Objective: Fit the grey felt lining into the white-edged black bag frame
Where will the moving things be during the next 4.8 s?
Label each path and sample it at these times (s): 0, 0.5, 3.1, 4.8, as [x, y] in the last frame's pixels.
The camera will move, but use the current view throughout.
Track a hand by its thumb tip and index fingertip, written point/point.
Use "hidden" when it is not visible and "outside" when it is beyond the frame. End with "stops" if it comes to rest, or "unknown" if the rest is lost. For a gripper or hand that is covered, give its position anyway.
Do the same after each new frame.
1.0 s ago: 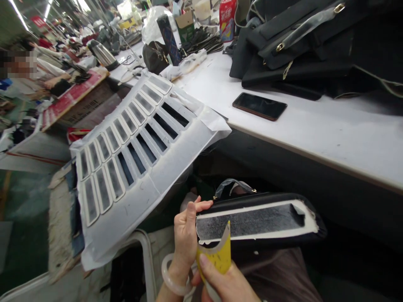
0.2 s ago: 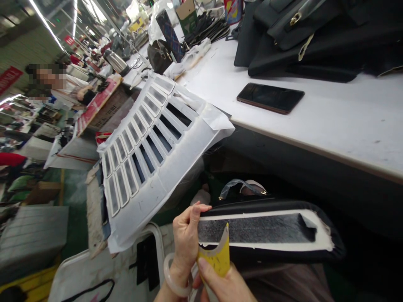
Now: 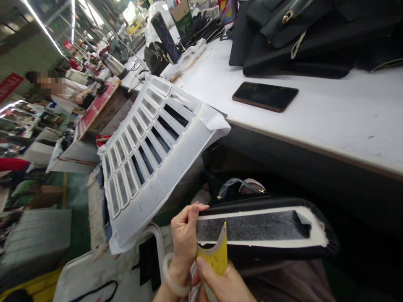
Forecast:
yellow curved scraper tool: [215, 254] [216, 257] outside hidden
right hand: [199, 257]/[194, 285] [199, 254]/[194, 281] outside unknown

